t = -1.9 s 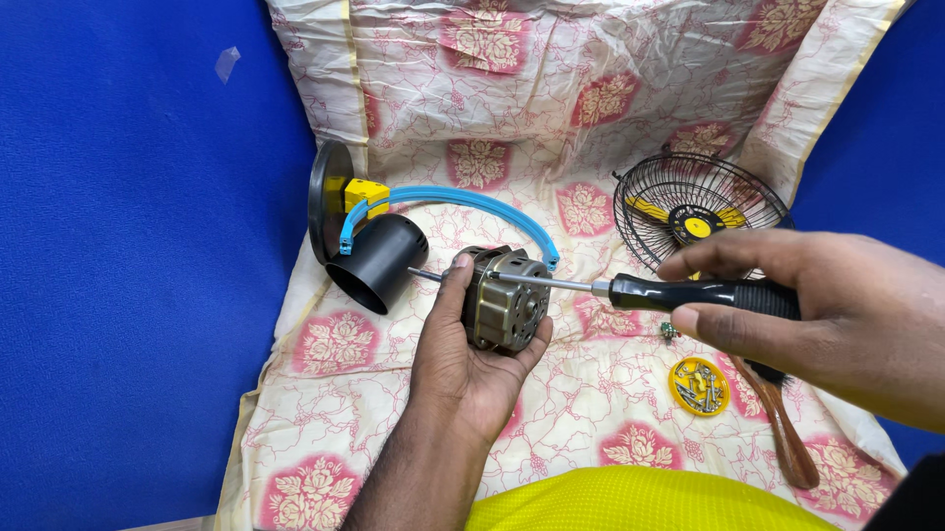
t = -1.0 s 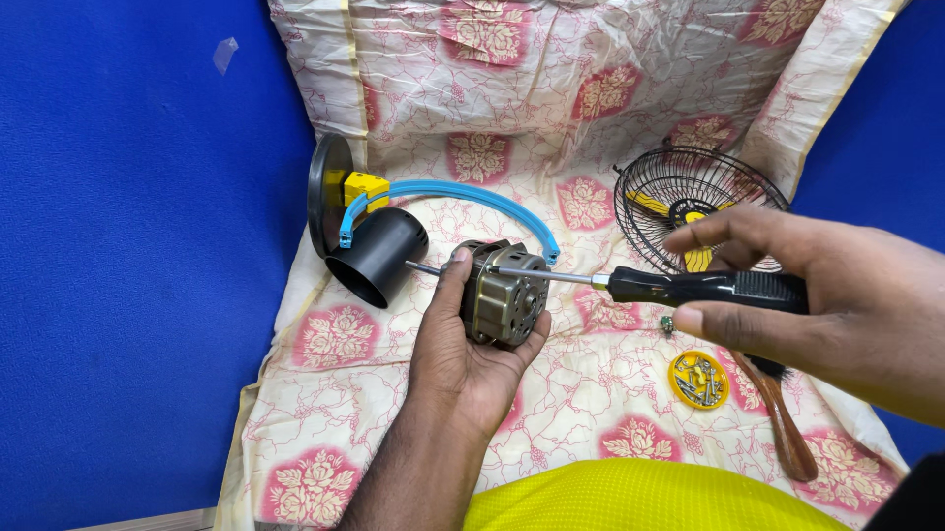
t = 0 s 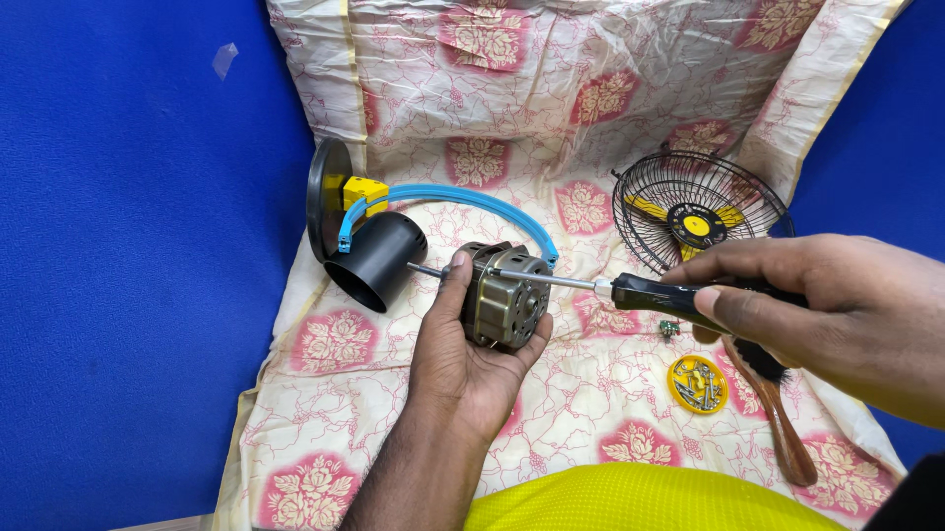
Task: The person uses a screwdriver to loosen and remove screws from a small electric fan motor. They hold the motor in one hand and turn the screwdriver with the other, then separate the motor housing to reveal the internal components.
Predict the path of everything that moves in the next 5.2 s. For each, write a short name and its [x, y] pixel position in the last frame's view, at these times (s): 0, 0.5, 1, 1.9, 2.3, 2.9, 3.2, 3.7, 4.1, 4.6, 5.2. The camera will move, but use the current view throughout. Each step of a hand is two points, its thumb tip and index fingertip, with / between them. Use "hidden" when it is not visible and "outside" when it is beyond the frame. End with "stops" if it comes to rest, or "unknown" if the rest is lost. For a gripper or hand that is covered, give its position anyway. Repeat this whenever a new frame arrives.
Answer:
right hand: [691, 308]/[674, 278] [705, 300]/[681, 281] [701, 303]/[675, 281] [701, 298]/[674, 287] [703, 312]/[688, 290] [710, 298]/[683, 273] [711, 312]/[689, 275] [713, 313]/[687, 278] [703, 329]/[691, 274] [706, 312]/[688, 270] [701, 298]/[685, 278]

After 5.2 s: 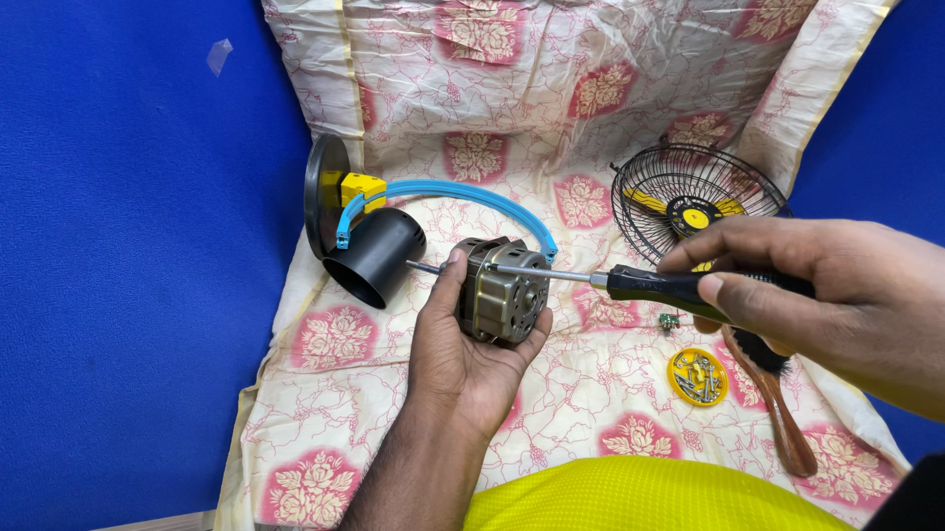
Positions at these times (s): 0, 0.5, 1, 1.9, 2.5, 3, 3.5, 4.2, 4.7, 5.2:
metal fan motor: [499, 291] [499, 291] [500, 292] [499, 291] [500, 294] [513, 312] [532, 320] [511, 307] stops
black-handled screwdriver: [648, 286] [648, 286] [649, 278] [648, 290] [645, 285] [629, 267] [623, 252] [592, 247] [618, 306] [632, 303]
left hand: [455, 255]/[485, 251] [454, 256]/[486, 252] [454, 256]/[486, 252] [454, 256]/[482, 247] [450, 260]/[483, 252] [462, 283]/[505, 272] [474, 289]/[522, 282] [455, 282]/[503, 276] [447, 277]/[487, 276] [455, 276]/[492, 277]
right hand: [698, 293]/[682, 273] [704, 307]/[683, 268] [709, 281]/[693, 249] [695, 293]/[674, 261] [694, 323]/[678, 255] [677, 263]/[671, 185] [687, 221]/[691, 182] [694, 236]/[678, 172] [644, 311]/[635, 308] [635, 335]/[601, 292]

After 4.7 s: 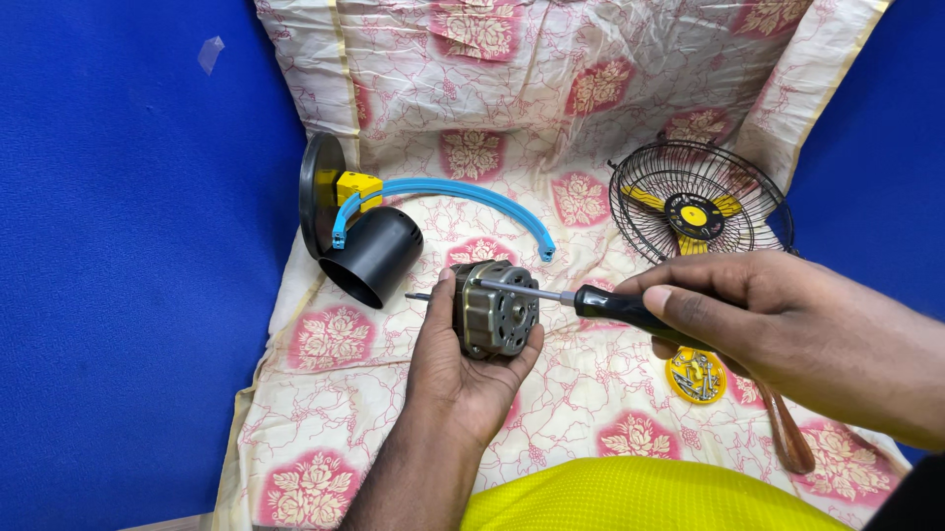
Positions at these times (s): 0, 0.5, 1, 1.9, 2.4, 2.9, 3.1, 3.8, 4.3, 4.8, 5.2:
black-handled screwdriver: [613, 305] [626, 304] [634, 306] [632, 303] [637, 304] [639, 309] [638, 318] stops
left hand: [441, 277]/[482, 275] [449, 276]/[487, 277] [454, 274]/[492, 276] [457, 275]/[492, 273] [459, 270]/[493, 269] stops
right hand: [639, 310]/[630, 307] [629, 336]/[596, 292] [655, 348]/[626, 298] [653, 341]/[639, 296] [628, 334]/[622, 292] [657, 344]/[659, 325] [648, 314]/[668, 341] [660, 335]/[670, 334] [660, 341]/[668, 325] [667, 344]/[674, 329] [667, 333]/[682, 343]

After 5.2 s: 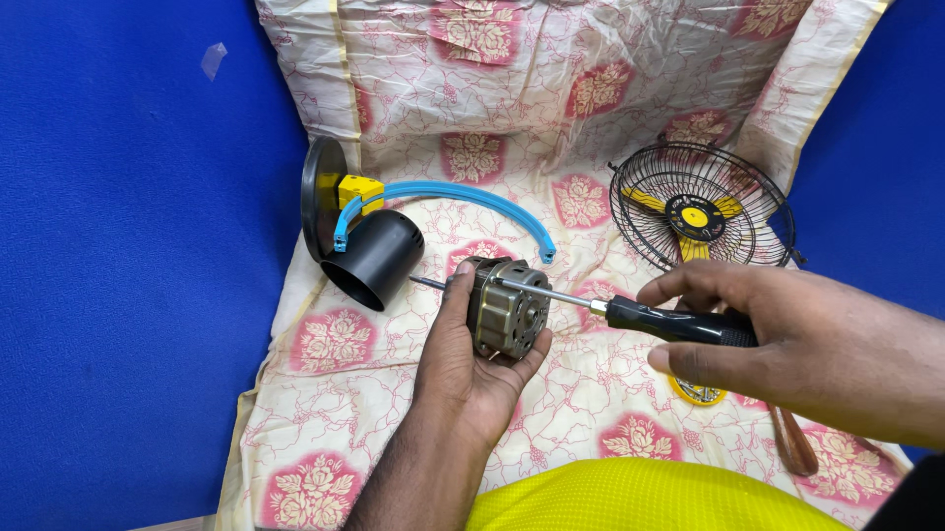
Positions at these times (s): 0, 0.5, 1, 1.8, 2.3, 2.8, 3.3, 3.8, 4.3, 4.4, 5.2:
right hand: [670, 334]/[684, 344] [668, 339]/[676, 335] [649, 323]/[667, 330] [661, 340]/[678, 338] [665, 327]/[685, 348] [673, 349]/[694, 365] [663, 349]/[685, 352] [667, 336]/[670, 335] [657, 340]/[670, 357] [669, 351]/[683, 346] [675, 344]/[671, 342]

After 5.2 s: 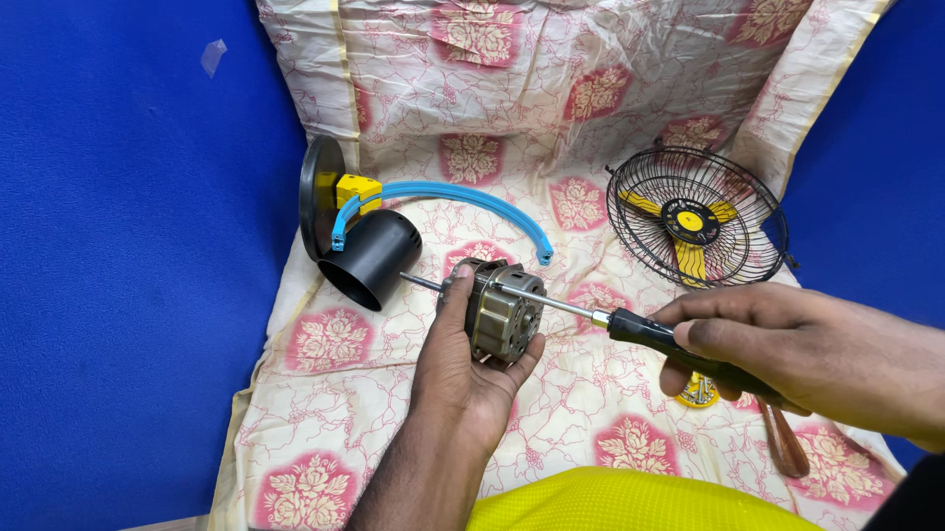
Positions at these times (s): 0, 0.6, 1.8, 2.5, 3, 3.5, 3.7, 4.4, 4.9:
right hand: [673, 349]/[669, 347] [661, 366]/[666, 341] [657, 341]/[666, 344] [661, 353]/[682, 357] [656, 357]/[668, 336] [662, 366]/[651, 347] [656, 357]/[663, 372] [664, 376]/[670, 353] [669, 367]/[673, 356]

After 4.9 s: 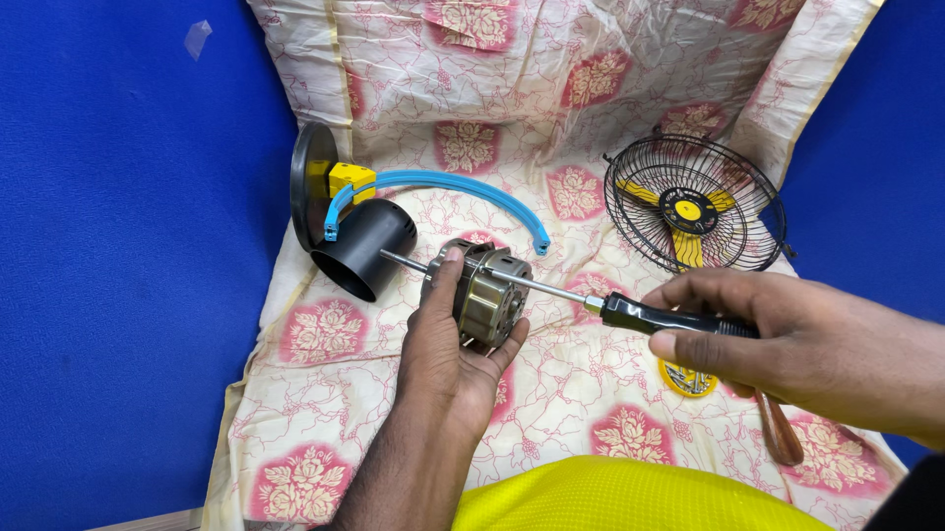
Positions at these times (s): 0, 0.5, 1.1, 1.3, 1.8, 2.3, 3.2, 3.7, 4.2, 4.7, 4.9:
right hand: [667, 350]/[670, 339] [665, 332]/[677, 349] [664, 336]/[662, 310] [672, 333]/[672, 326] [668, 324]/[690, 334] [663, 328]/[674, 340] [663, 343]/[667, 326] [665, 350]/[673, 325] [667, 338]/[675, 321] [660, 332]/[679, 343] [661, 349]/[668, 317]

